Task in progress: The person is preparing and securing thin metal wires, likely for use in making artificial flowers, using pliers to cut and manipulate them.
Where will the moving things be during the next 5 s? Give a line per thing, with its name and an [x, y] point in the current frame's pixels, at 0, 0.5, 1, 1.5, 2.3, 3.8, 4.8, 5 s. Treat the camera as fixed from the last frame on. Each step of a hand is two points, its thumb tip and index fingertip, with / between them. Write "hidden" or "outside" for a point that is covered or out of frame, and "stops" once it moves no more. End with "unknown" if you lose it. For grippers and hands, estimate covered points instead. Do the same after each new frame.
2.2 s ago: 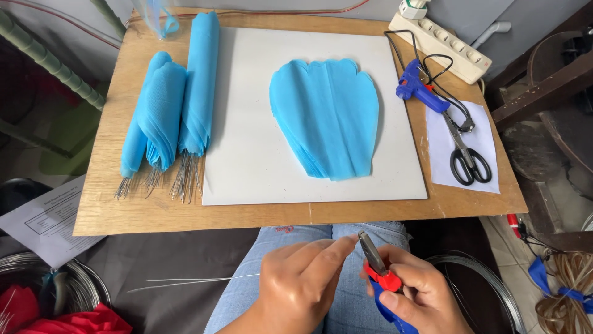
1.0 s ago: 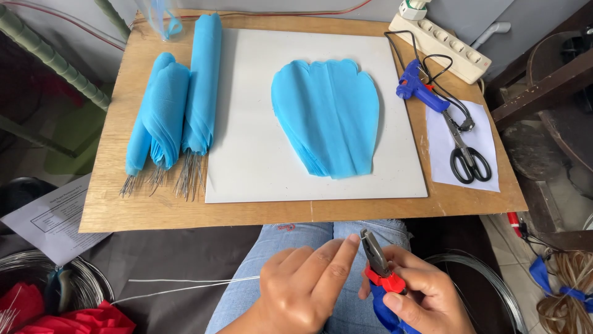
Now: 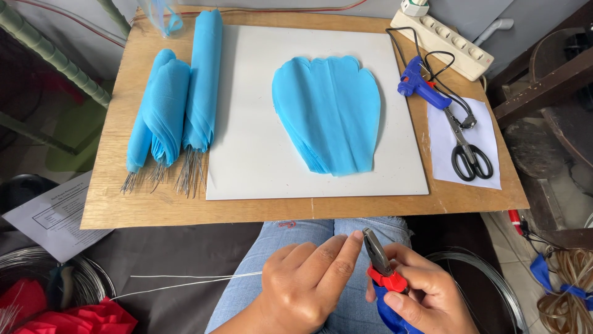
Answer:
blue and red handled pliers: [387, 277] [388, 275] [401, 250] [425, 167] [434, 179] stops
thin cut wire piece: [222, 279] [225, 277] [244, 275] [311, 239] [346, 107] [295, 114] stops
thin cut wire piece: [218, 276] [219, 276] [243, 272] [308, 234] [342, 110] [362, 153] [341, 147] [340, 149]
left hand: [340, 253]/[357, 233] [339, 245]/[354, 231] [334, 229]/[339, 222] [338, 180]/[342, 188] [344, 83]/[344, 90] [376, 160]/[379, 156] [355, 170]/[361, 163] [354, 171]/[361, 163]
right hand: [388, 296]/[372, 302] [379, 286]/[383, 293] [390, 258]/[398, 266] [407, 167]/[427, 171] [363, 184]/[345, 183] [379, 219]/[363, 202] [369, 228]/[360, 199] [369, 231]/[360, 202]

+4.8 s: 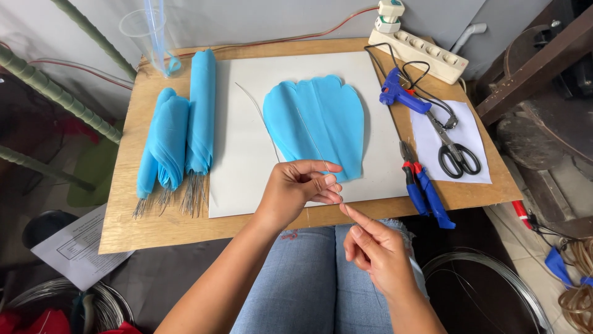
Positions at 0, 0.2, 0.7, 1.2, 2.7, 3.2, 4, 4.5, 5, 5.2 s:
thin cut wire piece: [321, 158] [320, 160] [318, 160] [319, 161] [283, 146] [274, 148] [305, 199] [361, 165] [324, 198] [323, 200]
left hand: [333, 177]/[340, 171] [333, 179]/[340, 171] [330, 181]/[337, 170] [326, 173]/[334, 168] [297, 155]/[302, 150] [250, 138]/[254, 134] [308, 203]/[317, 196] [179, 186]/[184, 169] [304, 230]/[319, 232] [315, 238]/[324, 231]
right hand: [355, 230]/[346, 204] [355, 233]/[346, 207] [351, 227]/[337, 206] [347, 219]/[334, 199] [328, 192]/[316, 180] [348, 173]/[336, 169] [351, 183]/[334, 186] [381, 162]/[360, 162] [334, 184]/[334, 194] [329, 184]/[329, 184]

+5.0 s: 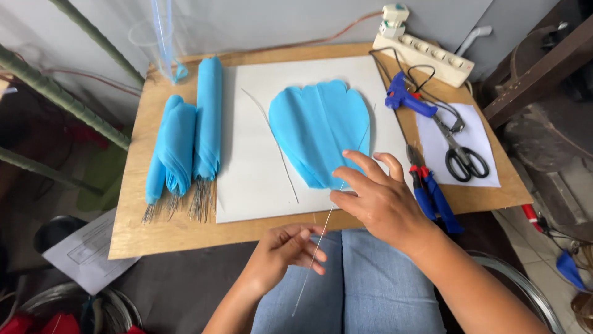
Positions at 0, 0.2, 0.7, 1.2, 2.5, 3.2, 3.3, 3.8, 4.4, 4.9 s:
thin cut wire piece: [332, 206] [330, 207] [333, 180] [344, 159] [239, 188] [200, 253] [230, 249] [268, 248] [261, 250] [228, 242]
left hand: [312, 237]/[326, 239] [323, 246]/[332, 238] [329, 235]/[333, 230] [331, 270]/[333, 269] [233, 182]/[236, 178] [179, 232]/[179, 228] [217, 230]/[216, 223] [262, 235]/[263, 231] [257, 236]/[260, 234] [219, 225]/[219, 223]
right hand: [341, 192]/[341, 202] [336, 191]/[336, 192] [333, 173]/[333, 179] [343, 152]/[343, 157] [303, 279]/[299, 289] [546, 307]/[549, 304] outside/[493, 308] outside/[512, 284] [419, 254]/[419, 260] [542, 235]/[536, 218]

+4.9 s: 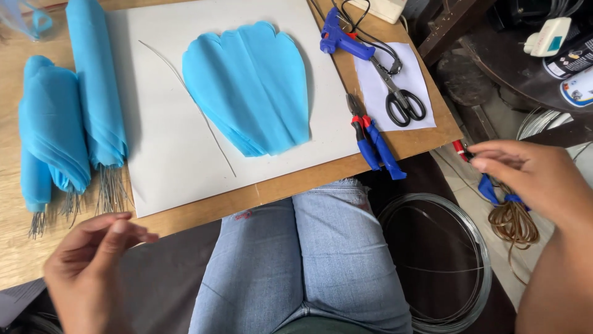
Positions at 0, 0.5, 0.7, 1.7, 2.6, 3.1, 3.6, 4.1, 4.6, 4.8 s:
thin cut wire piece: [144, 239] [146, 224] [147, 217] [115, 235] [98, 157] [139, 208] [119, 191] [134, 207] [207, 204] [198, 215]
long coiled metal wire: [433, 263] [433, 263] [433, 263] [442, 258] [134, 232] [198, 255] [217, 272] [212, 279] [245, 250] [237, 257]
left hand: [125, 221]/[126, 218] [70, 234]/[78, 224] [137, 207]/[136, 205] [89, 218]/[90, 209] [87, 141]/[109, 158] [84, 191]/[113, 192] outside/[25, 183] [24, 180]/[61, 180] [159, 184]/[184, 194] [136, 186]/[161, 187]
right hand: [474, 167]/[468, 152] [422, 219]/[421, 198] [430, 198]/[424, 191] [517, 286]/[493, 297] unknown

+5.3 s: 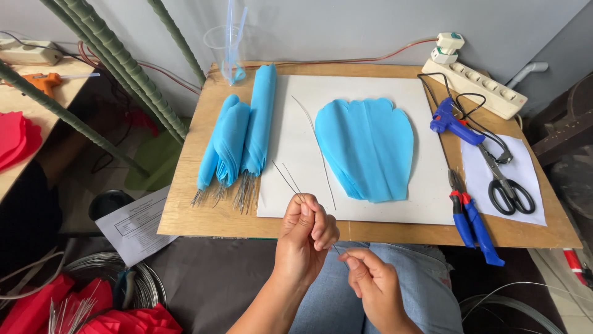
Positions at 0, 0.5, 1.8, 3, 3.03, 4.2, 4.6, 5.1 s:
thin cut wire piece: [322, 227] [328, 236] [357, 266] [364, 272] stops
long coiled metal wire: [338, 252] [333, 259] [370, 289] [372, 300] [372, 300] [374, 302] stops
left hand: [309, 203]/[316, 211] [321, 213]/[336, 199] [359, 261]/[369, 245] [368, 268]/[380, 251] [368, 268]/[380, 251] [370, 266]/[383, 254] stops
right hand: [352, 260]/[339, 262] [335, 265]/[329, 280] [360, 227]/[355, 216] [363, 223]/[364, 217] [363, 223]/[364, 216] [362, 223]/[366, 217] [363, 222]/[366, 216] [367, 219]/[370, 214]

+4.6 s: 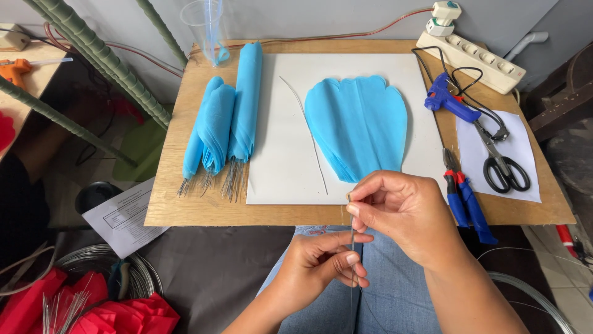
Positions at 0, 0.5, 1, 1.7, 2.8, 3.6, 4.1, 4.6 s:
thin cut wire piece: [352, 264] [355, 262] [356, 257] [357, 246] [362, 215] [324, 191] [327, 187] [358, 164]
long coiled metal wire: [361, 292] [365, 295] [369, 289] [381, 289] [383, 286] [390, 279] [385, 282] [384, 281]
left hand: [357, 254]/[372, 241] [357, 254]/[374, 241] [356, 239]/[360, 216] [353, 220]/[355, 224] [351, 223]/[352, 214] [343, 216]/[345, 219] [348, 208]/[347, 209] [367, 251]/[366, 254]
right hand: [349, 209]/[353, 204] [353, 206]/[357, 201] [354, 193]/[360, 188] [350, 197]/[349, 181] [360, 221]/[361, 223] [365, 232]/[362, 222] [357, 243]/[353, 240] [365, 228]/[368, 228]

